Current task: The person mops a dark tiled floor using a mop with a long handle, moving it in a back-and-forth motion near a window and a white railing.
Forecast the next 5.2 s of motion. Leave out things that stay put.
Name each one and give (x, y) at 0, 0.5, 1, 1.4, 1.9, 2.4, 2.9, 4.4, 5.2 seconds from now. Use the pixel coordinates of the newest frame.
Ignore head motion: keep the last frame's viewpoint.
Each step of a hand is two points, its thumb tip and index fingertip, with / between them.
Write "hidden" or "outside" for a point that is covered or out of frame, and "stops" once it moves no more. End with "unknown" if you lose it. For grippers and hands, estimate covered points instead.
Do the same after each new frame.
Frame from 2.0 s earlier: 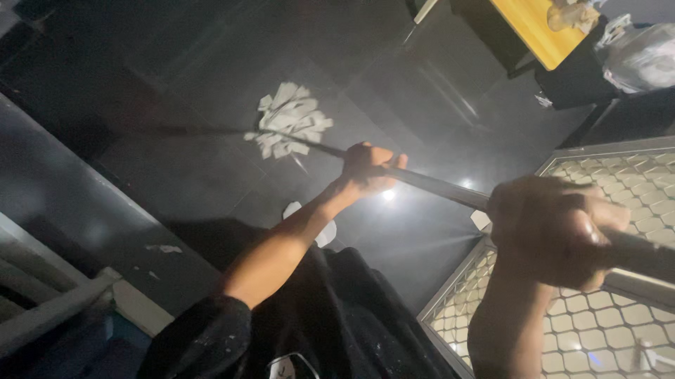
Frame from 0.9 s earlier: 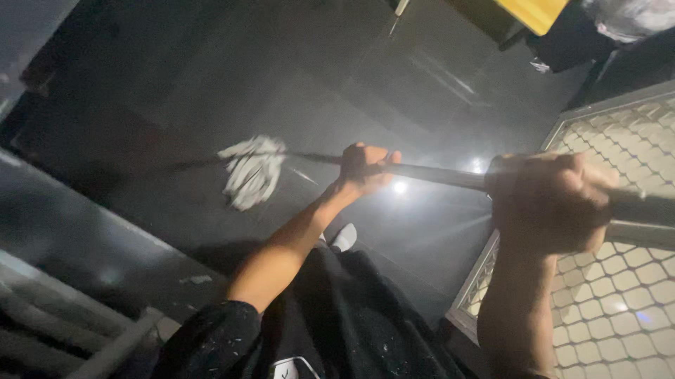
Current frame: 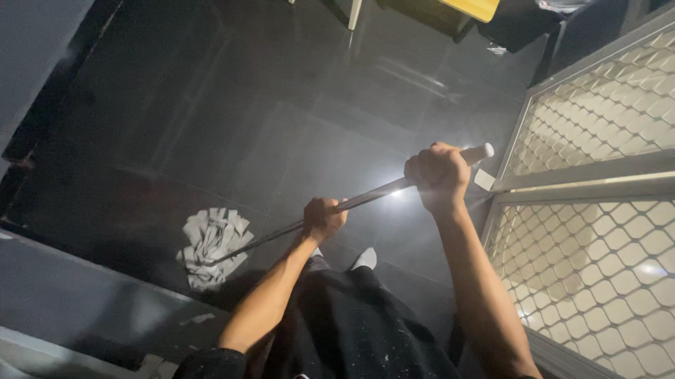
long-handled mop with grey strip head: (299, 224) (356, 168) (326, 225) (359, 190) (387, 165) (334, 211) (391, 166) (497, 254) (447, 284)
left hand: (348, 199)/(339, 213) (408, 164)/(391, 182) (371, 206)/(361, 217) (406, 183)/(389, 200) (437, 166)/(414, 184) (374, 201)/(367, 212) (441, 171)/(418, 186) (537, 289)/(509, 290) (465, 297)/(448, 298)
right hand: (440, 143)/(445, 167) (558, 181)/(549, 212) (473, 155)/(469, 177) (556, 176)/(552, 204) (594, 186)/(583, 220) (525, 166)/(486, 193) (582, 201)/(555, 216) outside (659, 367)/(632, 376)

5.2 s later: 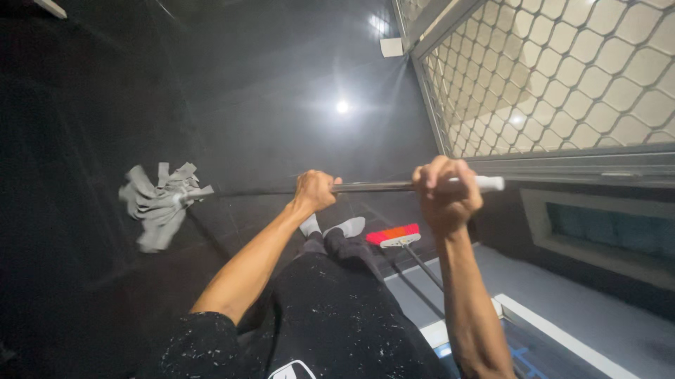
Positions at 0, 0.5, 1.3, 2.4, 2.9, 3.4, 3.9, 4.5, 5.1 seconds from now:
long-handled mop with grey strip head: (291, 191) (423, 167) (371, 187) (353, 183) (458, 161) (418, 188) (447, 184) (469, 185) (415, 201)
left hand: (339, 182)/(328, 192) (471, 190)/(451, 195) (417, 196)/(399, 204) (388, 195)/(372, 201) (471, 209)/(448, 206) (444, 228)/(424, 223) (470, 225)/(445, 220) (484, 217)/(461, 213) (437, 226)/(421, 226)
right hand: (467, 166)/(450, 187) (662, 326)/(612, 324) (598, 242)/(570, 260) (531, 205)/(519, 230) (614, 324)/(577, 339) (609, 323)/(566, 335) (632, 340)/(606, 356) (607, 323)/(604, 345) (599, 322)/(581, 336)

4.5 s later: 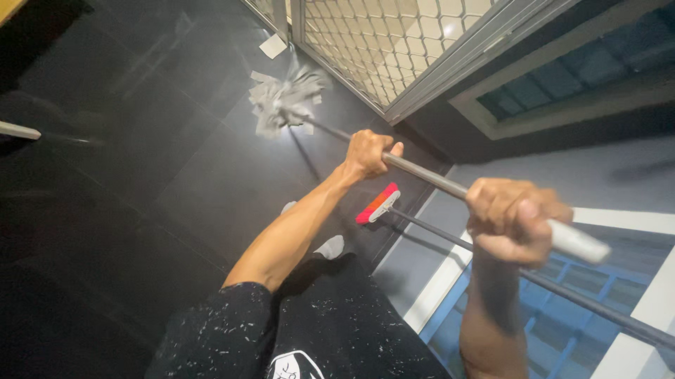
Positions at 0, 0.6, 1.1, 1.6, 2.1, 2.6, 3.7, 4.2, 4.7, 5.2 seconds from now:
long-handled mop with grey strip head: (346, 138) (312, 185) (361, 137) (287, 206) (355, 154) (333, 182) (378, 193) (370, 219) (441, 206) (377, 188)
left hand: (400, 145)/(380, 155) (365, 182)/(353, 190) (409, 159)/(401, 161) (332, 207)/(331, 207) (399, 180)/(388, 184) (384, 200)/(367, 202) (423, 220)/(400, 221) (414, 232)/(394, 234) (469, 246)/(444, 244) (408, 216)/(388, 218)
right hand: (506, 215)/(523, 233) (515, 206)/(510, 227) (500, 244)/(515, 261) (448, 200)/(448, 221) (488, 278)/(496, 300) (529, 250)/(511, 274) (592, 307)/(561, 327) (589, 293)/(562, 316) (601, 378)/outside (555, 298)/(530, 318)

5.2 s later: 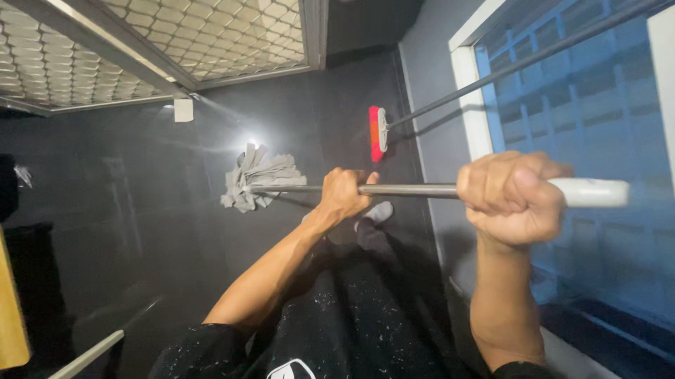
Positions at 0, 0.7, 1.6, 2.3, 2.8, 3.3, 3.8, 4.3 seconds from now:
long-handled mop with grey strip head: (317, 188) (369, 135) (377, 140) (350, 171) (339, 173) (341, 164) (301, 168) (348, 159)
left hand: (376, 175)/(364, 187) (419, 176)/(398, 176) (419, 186)/(398, 183) (393, 212)/(382, 204) (387, 213)/(383, 210) (390, 204)/(381, 202) (351, 199)/(341, 199) (395, 195)/(387, 196)
right hand: (526, 178)/(521, 210) (484, 269)/(481, 298) (469, 312)/(467, 320) (559, 329)/(520, 346) (552, 336)/(514, 347) (541, 318)/(507, 329) (468, 256)/(445, 279) (504, 300)/(488, 314)

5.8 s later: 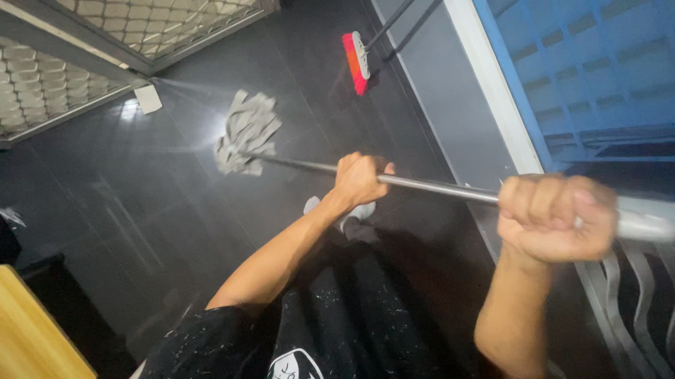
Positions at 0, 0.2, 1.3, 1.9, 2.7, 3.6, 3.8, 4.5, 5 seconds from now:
long-handled mop with grey strip head: (332, 168) (321, 187) (340, 209) (417, 164) (332, 221) (415, 239) (417, 245) (554, 197) (505, 210)
left hand: (391, 168)/(380, 175) (376, 174)/(364, 182) (382, 190)/(374, 197) (471, 180)/(456, 185) (384, 212)/(374, 217) (448, 235)/(441, 232) (447, 233)/(437, 235) (561, 221)/(543, 219) (521, 219)/(513, 220)
right hand: (587, 195)/(565, 226) (538, 171)/(523, 202) (519, 160)/(516, 185) outside/(656, 298) (520, 245)/(501, 254) (661, 251)/(642, 252) (654, 268)/(611, 271) outside outside

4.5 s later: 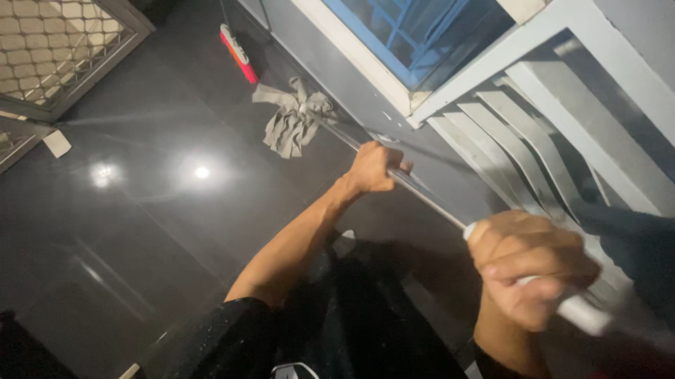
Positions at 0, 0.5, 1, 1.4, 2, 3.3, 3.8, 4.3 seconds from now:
long-handled mop with grey strip head: (354, 145) (327, 172) (356, 117) (342, 159) (353, 149) (317, 204) (313, 225) (351, 201)
left hand: (406, 165)/(398, 169) (378, 175)/(376, 179) (399, 142)/(400, 140) (391, 169)/(389, 169) (403, 165)/(398, 166) (378, 195)/(375, 199) (372, 211)/(361, 218) (407, 215)/(407, 210)
right hand: (554, 288)/(505, 275) (565, 194)/(525, 213) (512, 223)/(491, 235) (594, 195)/(545, 216) (584, 251)/(526, 247) (531, 205)/(508, 179) (545, 266)/(507, 259) (626, 306)/(634, 244)

